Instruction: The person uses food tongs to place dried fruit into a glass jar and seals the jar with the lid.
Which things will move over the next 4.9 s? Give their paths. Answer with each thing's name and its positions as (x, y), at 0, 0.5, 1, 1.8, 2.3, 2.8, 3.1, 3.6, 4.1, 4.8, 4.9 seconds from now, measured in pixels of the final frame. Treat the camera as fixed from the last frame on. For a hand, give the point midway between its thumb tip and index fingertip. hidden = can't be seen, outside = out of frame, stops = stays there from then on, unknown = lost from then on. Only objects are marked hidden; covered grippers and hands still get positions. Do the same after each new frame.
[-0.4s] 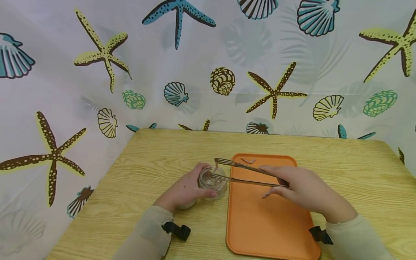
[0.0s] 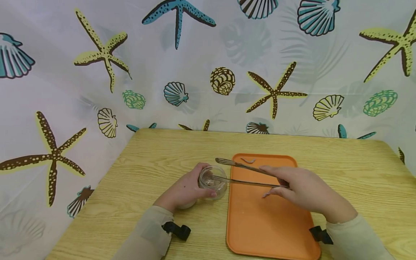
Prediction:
metal food tongs: (250, 176) (260, 168) (275, 166) (272, 172) (274, 171) (272, 173) (272, 173) (269, 176) (261, 172) (253, 177) (250, 179)
dried fruit strip: (248, 162) (248, 162) (248, 162) (245, 167) (243, 168) (241, 170) (242, 173) (243, 174) (233, 167) (224, 173) (220, 175)
right hand: (248, 175) (256, 169) (268, 166) (265, 172) (266, 171) (265, 172) (266, 172) (263, 175) (257, 172) (249, 176) (247, 177)

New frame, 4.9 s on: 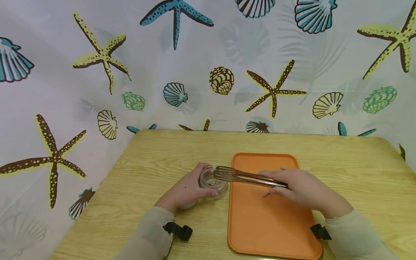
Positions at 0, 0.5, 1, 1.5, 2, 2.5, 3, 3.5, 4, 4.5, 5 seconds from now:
metal food tongs: (250, 178) (249, 181) (276, 174) (307, 189) (306, 188) (301, 186) (296, 182) (285, 178) (261, 178) (251, 178) (268, 178)
dried fruit strip: (266, 194) (266, 194) (266, 194) (266, 194) (266, 189) (264, 181) (256, 177) (243, 171) (223, 174) (214, 177) hidden
right hand: (247, 176) (246, 178) (271, 173) (297, 183) (296, 184) (292, 184) (288, 181) (277, 177) (258, 177) (249, 176) (262, 176)

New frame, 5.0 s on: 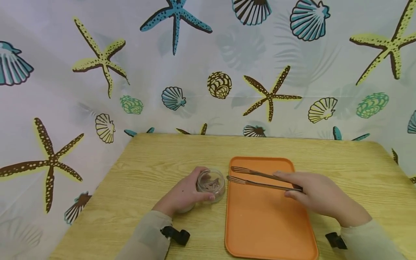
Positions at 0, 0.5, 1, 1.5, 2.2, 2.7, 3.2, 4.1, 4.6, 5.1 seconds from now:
metal food tongs: (265, 181) (299, 182) (310, 184) (310, 184) (299, 184) (286, 182) (273, 179) (251, 177) (243, 180) (270, 172)
dried fruit strip: (283, 174) (283, 174) (283, 174) (282, 176) (269, 178) (255, 177) (242, 176) (221, 175) (212, 180) hidden
right hand: (259, 179) (290, 181) (300, 184) (299, 185) (289, 184) (278, 182) (267, 180) (248, 176) (240, 178) (263, 173)

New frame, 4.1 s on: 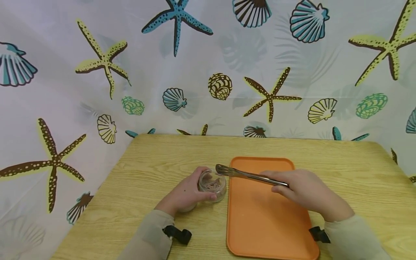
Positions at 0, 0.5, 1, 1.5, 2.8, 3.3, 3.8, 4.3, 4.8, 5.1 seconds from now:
metal food tongs: (252, 176) (244, 179) (271, 172) (333, 175) (335, 189) stops
dried fruit strip: (222, 175) (214, 180) hidden hidden hidden hidden hidden hidden hidden hidden
right hand: (248, 176) (240, 178) (264, 173) (318, 176) (315, 185) (308, 171) (264, 169) (217, 172) (205, 174) (202, 176)

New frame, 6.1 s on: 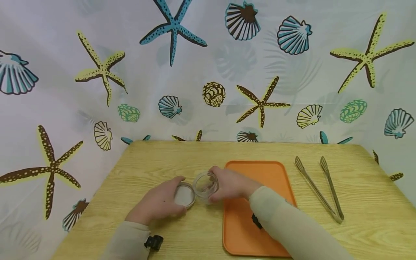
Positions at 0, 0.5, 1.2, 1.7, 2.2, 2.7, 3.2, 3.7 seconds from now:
small glass jar: (206, 187) (208, 186) (211, 186) (210, 188) (213, 187) (213, 189) (214, 185) hidden
round white jar lid: (184, 196) (194, 184) (200, 183) (199, 188) (202, 186) (204, 188) (205, 183) hidden
left hand: (179, 185) (190, 175) (195, 174) (195, 174) (197, 172) (199, 175) (201, 174) unknown

